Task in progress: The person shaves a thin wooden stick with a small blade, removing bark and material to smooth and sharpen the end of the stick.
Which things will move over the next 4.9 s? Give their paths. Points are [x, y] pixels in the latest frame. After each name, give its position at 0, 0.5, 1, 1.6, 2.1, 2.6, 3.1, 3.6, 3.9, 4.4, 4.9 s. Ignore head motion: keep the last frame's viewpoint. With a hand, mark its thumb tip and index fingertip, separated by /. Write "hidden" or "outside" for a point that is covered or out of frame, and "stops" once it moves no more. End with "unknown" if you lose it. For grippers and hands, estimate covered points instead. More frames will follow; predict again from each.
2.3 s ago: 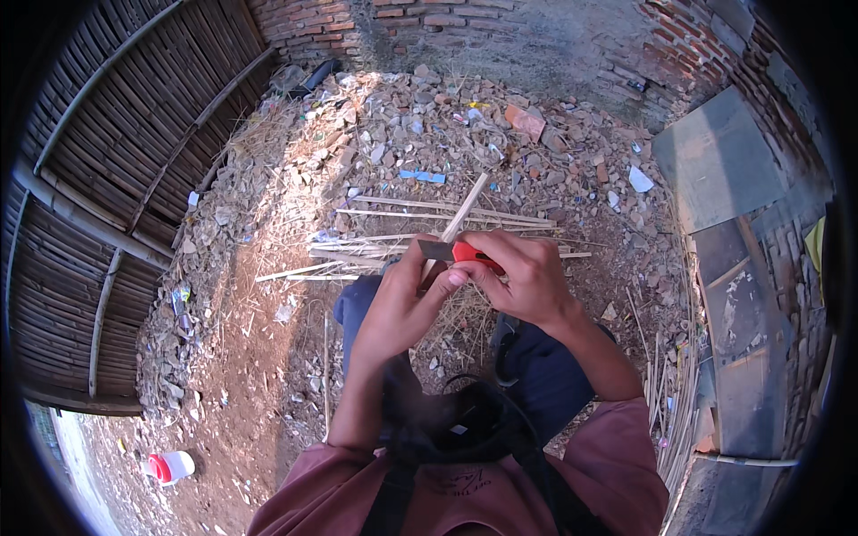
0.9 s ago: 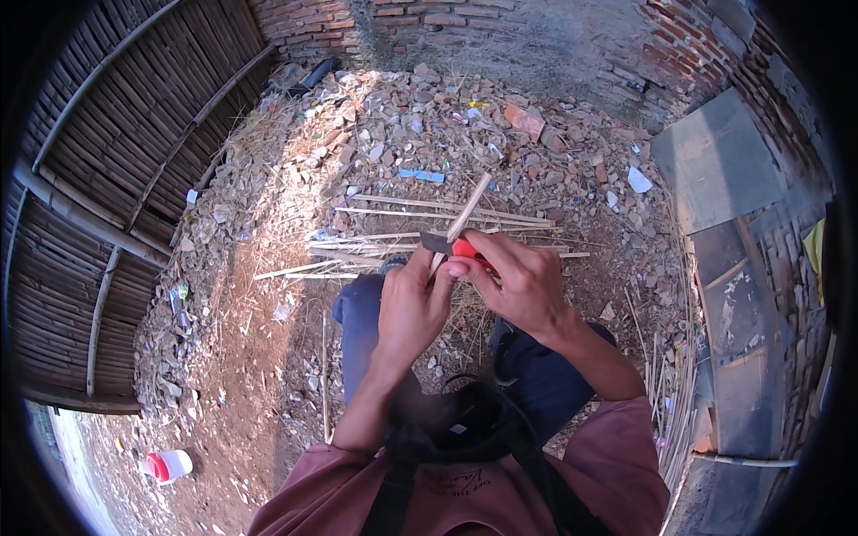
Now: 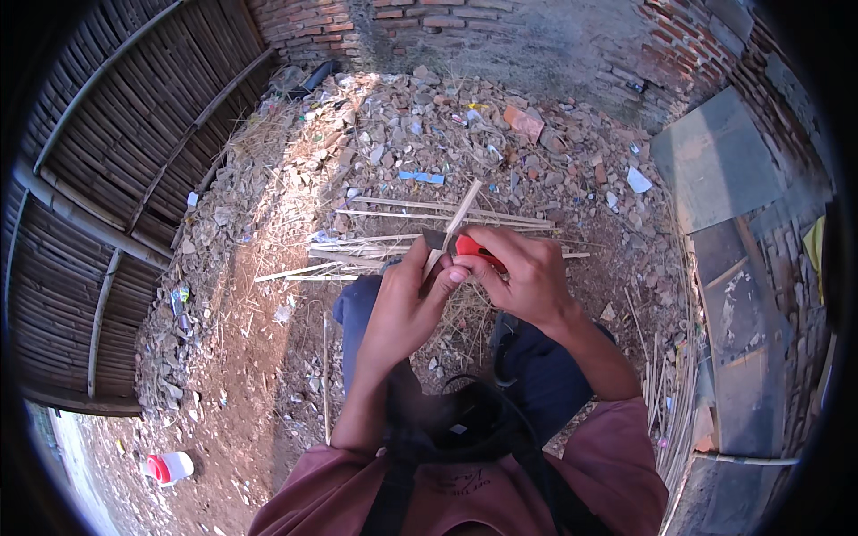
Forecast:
thin pale bamboo stick: [449, 234] [449, 236] [443, 244] [444, 240] [412, 259] [424, 263] [432, 256] [441, 259] [441, 255] [445, 247] [442, 255]
red-handled utility knife: [465, 245] [467, 243] [471, 240] [474, 230] [552, 193] [555, 198] [456, 277] [454, 280] [452, 273] [457, 262] [463, 257]
left hand: [459, 266]/[447, 253] [466, 257]/[450, 246] [468, 253]/[452, 260] [467, 256]/[445, 260] [430, 277]/[409, 289] [432, 281]/[423, 285] [458, 300]/[434, 276] [458, 296]/[438, 281] [449, 283]/[439, 273] [458, 274]/[440, 263] [459, 269]/[443, 275]
right hand: [458, 261]/[465, 233] [461, 257]/[467, 231] [467, 253]/[471, 225] [470, 242]/[474, 215] [550, 191]/[555, 192] [541, 226]/[564, 209] [450, 292]/[457, 267] [449, 296]/[453, 268] [444, 292]/[453, 263] [450, 278]/[460, 255] [459, 269]/[464, 246]

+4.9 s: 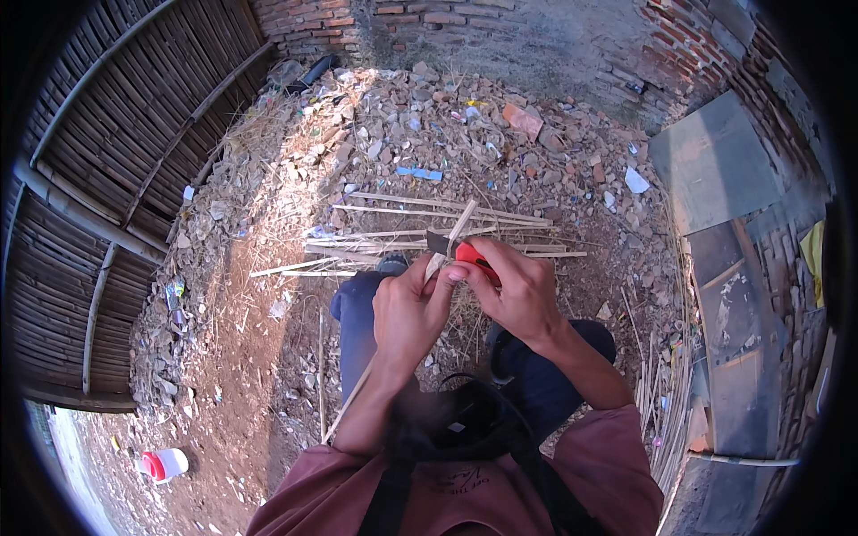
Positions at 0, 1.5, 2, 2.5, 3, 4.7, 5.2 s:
thin pale bamboo stick: [444, 251] [437, 245] [440, 241] [431, 260] [426, 253] [439, 240] [419, 249]
red-handled utility knife: [465, 253] [447, 263] [450, 257] [532, 196] [441, 272] [449, 257] [465, 237]
left hand: [461, 265]/[444, 271] [448, 282]/[437, 269] [448, 269]/[437, 263] [453, 280]/[437, 276] [455, 297]/[442, 282] [450, 266]/[442, 262] [441, 278]/[432, 268]
right hand: [461, 266]/[467, 242] [444, 281]/[447, 251] [446, 272]/[454, 243] [515, 205]/[524, 187] [443, 286]/[440, 259] [450, 267]/[454, 244] [456, 253]/[459, 223]

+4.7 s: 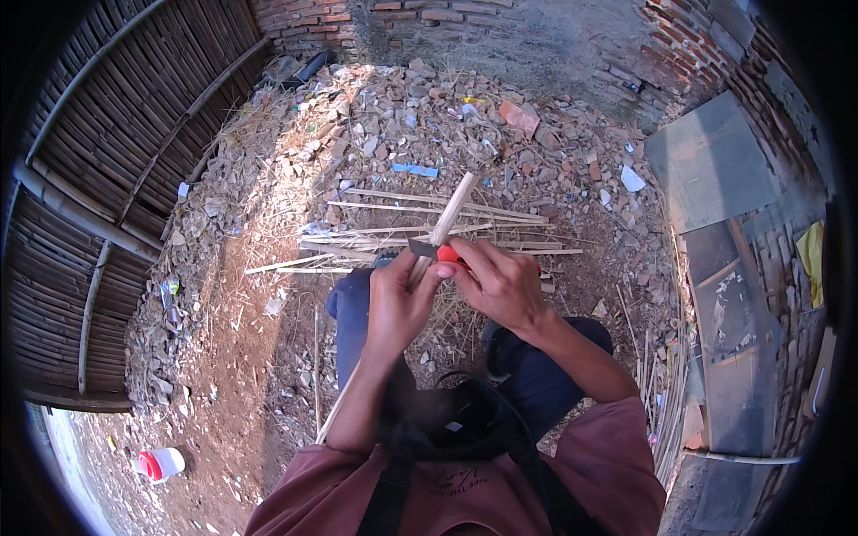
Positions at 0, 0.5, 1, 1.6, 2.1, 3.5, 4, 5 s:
thin pale bamboo stick: [437, 237] [417, 246] [428, 240] [429, 237] [429, 234] [427, 241] [430, 234] [424, 263]
red-handled utility knife: [446, 255] [463, 234] [442, 260] [442, 257] [444, 255] [443, 263] [445, 252] [527, 172]
left hand: [448, 263]/[439, 259] [439, 275]/[429, 266] [445, 279]/[435, 257] [444, 271]/[441, 267] [443, 267]/[440, 273] [446, 279]/[430, 267] [447, 262]/[434, 261] [450, 274]/[432, 289]
right hand: [447, 265]/[452, 241] [454, 250]/[458, 220] [443, 274]/[442, 243] [443, 270]/[444, 242] [446, 266]/[445, 235] [441, 277]/[444, 250] [443, 267]/[448, 236] [515, 187]/[523, 170]

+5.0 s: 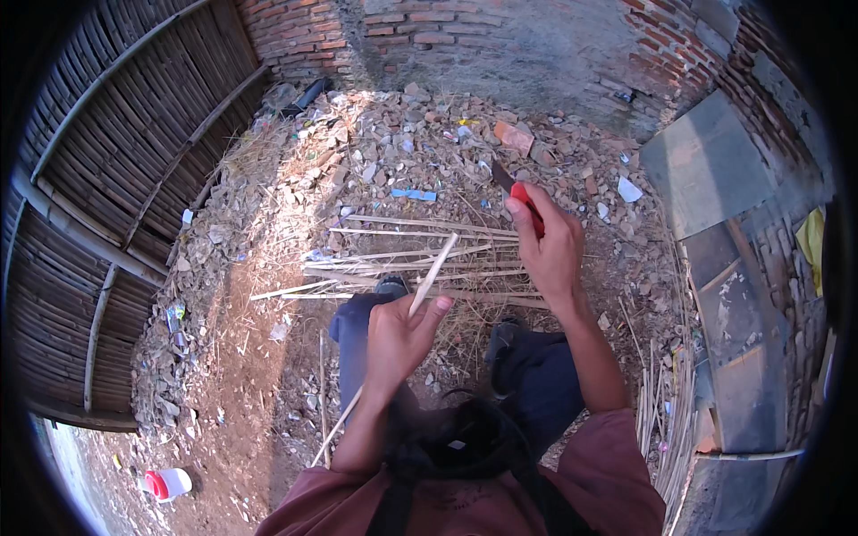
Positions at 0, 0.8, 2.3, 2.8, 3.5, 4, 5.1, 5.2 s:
thin pale bamboo stick: [424, 287] [423, 270] [426, 272] [429, 264] stops
red-handled utility knife: [519, 194] [440, 288] [470, 257] [441, 281] stops
left hand: [448, 297]/[432, 311] [444, 305]/[426, 291] [452, 296]/[426, 297] [447, 300]/[432, 287] [439, 283]/[430, 284] [439, 280]/[430, 287] [437, 292]/[427, 278] [442, 292]/[426, 282]
right hand: [508, 209]/[516, 193] [440, 298]/[442, 280] [458, 270]/[464, 244] [442, 294]/[442, 269] [436, 289]/[445, 269] [444, 284]/[447, 263] [441, 288]/[439, 257] [442, 288]/[441, 257]

